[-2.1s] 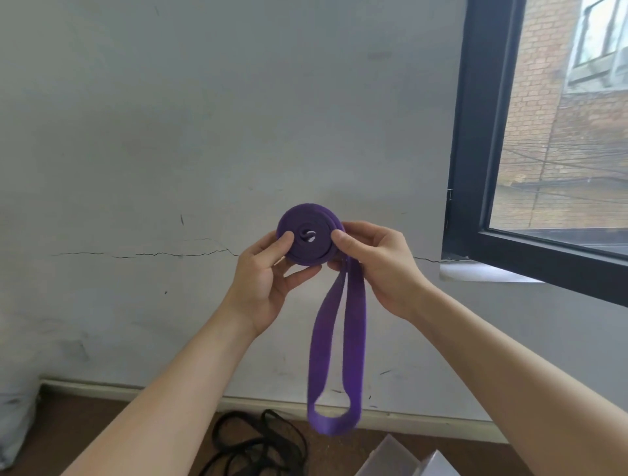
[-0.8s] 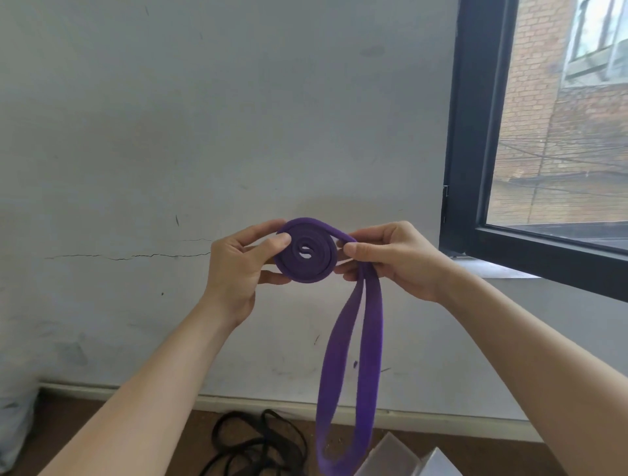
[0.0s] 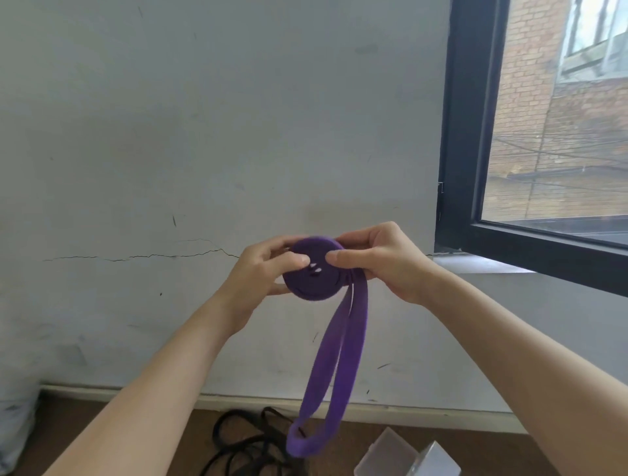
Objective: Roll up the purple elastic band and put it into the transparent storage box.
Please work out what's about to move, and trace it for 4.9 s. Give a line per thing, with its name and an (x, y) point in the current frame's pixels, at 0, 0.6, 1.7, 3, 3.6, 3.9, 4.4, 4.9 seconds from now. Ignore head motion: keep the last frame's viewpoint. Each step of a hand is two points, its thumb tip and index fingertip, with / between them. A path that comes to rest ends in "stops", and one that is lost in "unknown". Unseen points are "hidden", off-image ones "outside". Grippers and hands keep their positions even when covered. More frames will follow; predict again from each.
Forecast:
purple elastic band: (319, 278) (310, 262) (336, 213) (332, 277) (293, 280) (307, 286) (313, 255) (299, 310)
left hand: (307, 259)/(317, 243) (287, 252)/(290, 238) (363, 317)/(346, 307) (276, 373)/(286, 353) (353, 347)/(344, 340) (315, 330)/(297, 339) (331, 351)/(313, 360) (285, 352)/(289, 345)
right hand: (330, 258)/(324, 252) (331, 272)/(327, 261) (357, 198)/(349, 207) (345, 245)/(333, 251) (309, 254)/(296, 258) (324, 266)/(316, 267) (321, 251)/(324, 258) (316, 313)/(320, 296)

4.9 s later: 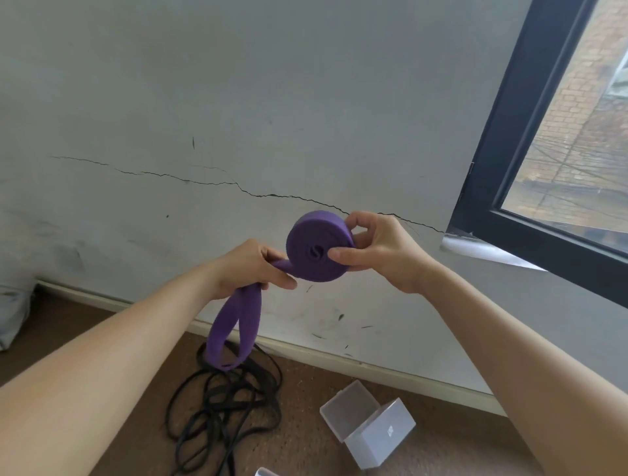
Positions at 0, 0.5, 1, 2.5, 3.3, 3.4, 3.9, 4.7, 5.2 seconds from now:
purple elastic band: (314, 250) (324, 272) (322, 215) (317, 247) (311, 254) (308, 247) (300, 236) (289, 243) (284, 238)
left hand: (291, 287)/(297, 281) (330, 299)/(333, 276) (342, 229)/(358, 228) (307, 193)/(315, 228) (316, 204)/(312, 231) (310, 194)/(308, 223) (281, 178)/(281, 220) (265, 192)/(270, 227) (256, 188)/(266, 220)
right hand: (332, 255)/(338, 241) (332, 280)/(323, 255) (328, 213)/(316, 217) (334, 241)/(329, 242) (333, 252)/(333, 233) (330, 245)/(327, 224) (340, 231)/(330, 251) (382, 208)/(368, 217) (319, 245)/(324, 235)

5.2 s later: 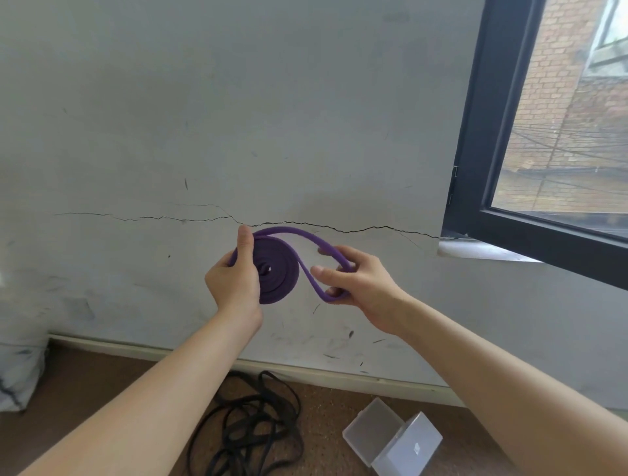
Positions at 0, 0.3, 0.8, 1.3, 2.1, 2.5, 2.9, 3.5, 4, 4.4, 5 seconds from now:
purple elastic band: (278, 267) (280, 264) (314, 283) (305, 290) (300, 284) (299, 284) (302, 278) (301, 279) (307, 280) (312, 281) (364, 354)
left hand: (245, 223)/(259, 251) (241, 223)/(261, 245) (305, 251)/(308, 264) (298, 258)/(309, 266) (284, 247)/(294, 259) (283, 246)/(295, 256) (282, 242)/(293, 252) (284, 242)/(298, 252) (280, 243)/(290, 265) (274, 251)/(289, 263) (354, 321)/(359, 340)
right hand: (312, 270)/(317, 258) (285, 284)/(294, 285) (327, 291)/(328, 285) (353, 269)/(347, 260) (331, 281)/(326, 286) (327, 282)/(324, 287) (328, 274)/(316, 282) (333, 281)/(325, 285) (331, 269)/(312, 272) (321, 285)/(333, 263) (377, 357)/(370, 334)

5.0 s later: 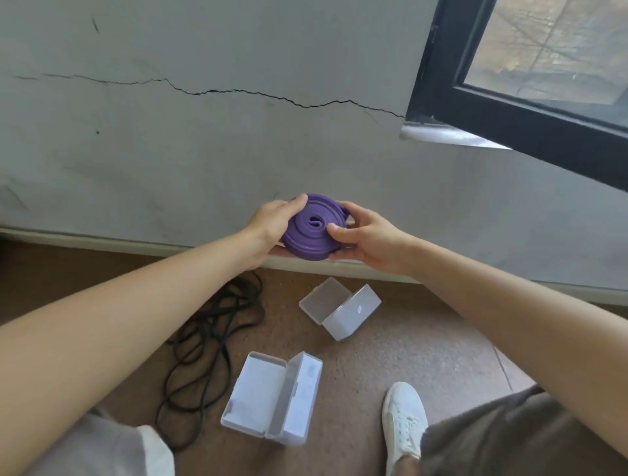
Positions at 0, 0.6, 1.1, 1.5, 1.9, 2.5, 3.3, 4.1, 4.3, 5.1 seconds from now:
purple elastic band: (314, 227) (339, 329) (344, 360) (354, 341) (348, 328) (336, 337) (307, 404) stops
transparent storage box with white-lined lid: (276, 398) (276, 398) (284, 392) (298, 403) (330, 403) (287, 369) (295, 378) (289, 374) stops
left hand: (305, 195)/(311, 215) (293, 373)/(299, 363) (290, 436)/(284, 438) (307, 378)/(307, 392) (309, 422)/(336, 376) (289, 413)/(321, 395) (265, 430)/(271, 435) (299, 419)/(308, 398) (302, 419)/(305, 401) (292, 421)/(304, 405)
right hand: (325, 227)/(321, 209) (348, 330)/(345, 310) (349, 361)/(344, 343) (357, 339)/(356, 323) (351, 325)/(351, 311) (340, 333)/(339, 319) (313, 392)/(305, 384) (314, 390)/(313, 376) (314, 389)/(319, 376) (318, 411)/(315, 386)

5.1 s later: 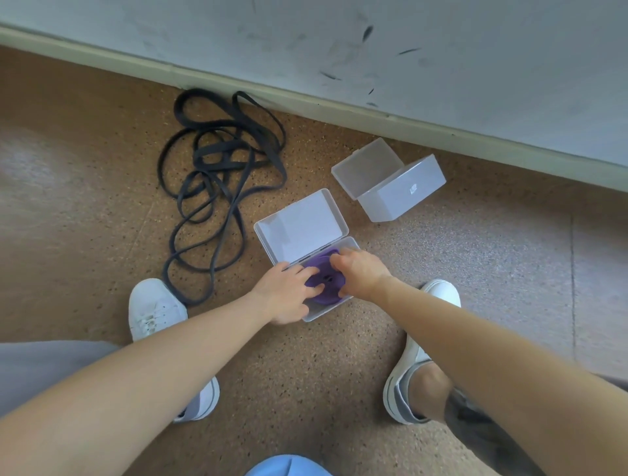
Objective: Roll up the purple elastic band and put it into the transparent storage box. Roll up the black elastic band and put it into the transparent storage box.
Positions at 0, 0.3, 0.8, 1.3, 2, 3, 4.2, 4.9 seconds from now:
purple elastic band: (326, 278) (316, 193) stops
black elastic band: (220, 175) (220, 175) (220, 175) (214, 172) (196, 142) outside hidden hidden
transparent storage box with white-lined lid: (309, 252) (314, 256) (309, 175) stops
left hand: (309, 299)/(324, 283) (281, 281)/(272, 289) (281, 238)/(285, 216) (230, 242)/(228, 242) (178, 36)/outside unknown
right hand: (339, 291)/(339, 265) (365, 263)/(375, 253) (351, 222)/(359, 205) (309, 250)/(300, 248) (202, 110)/(225, 54) outside unknown

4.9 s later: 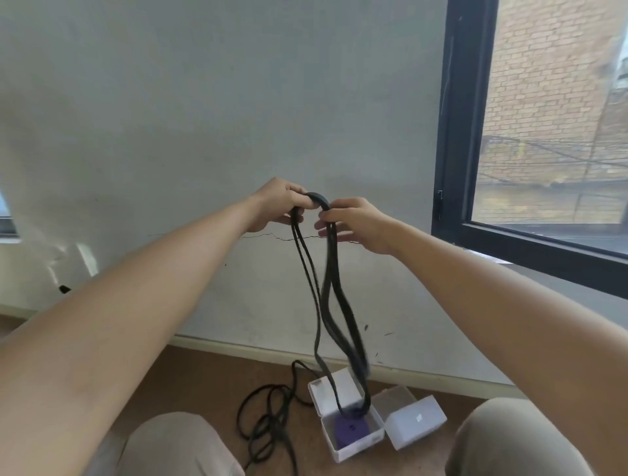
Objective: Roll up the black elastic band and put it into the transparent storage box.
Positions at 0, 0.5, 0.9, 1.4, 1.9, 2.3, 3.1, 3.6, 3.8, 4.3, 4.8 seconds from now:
black elastic band: (319, 201) (316, 205) (310, 198) (319, 209) (322, 260) (325, 292) (342, 286) (353, 302) (358, 307) (372, 321) (351, 305)
left hand: (316, 208)/(313, 210) (318, 223)/(312, 228) (298, 203)/(299, 224) (296, 209)/(297, 212) (298, 292)/(299, 287) (309, 313)/(312, 307) (346, 240)/(349, 234) (346, 254)/(348, 253) (342, 261)/(347, 258) (349, 280)/(351, 271) (340, 259)/(337, 255)
right hand: (321, 218)/(320, 218) (341, 204)/(343, 201) (344, 189)/(349, 185) (385, 232)/(378, 230) (354, 257)/(359, 260) (349, 328)/(347, 330) (342, 259)/(340, 256) (348, 269)/(344, 272) (348, 274)/(345, 282) (356, 285)/(349, 290) (346, 259)/(339, 263)

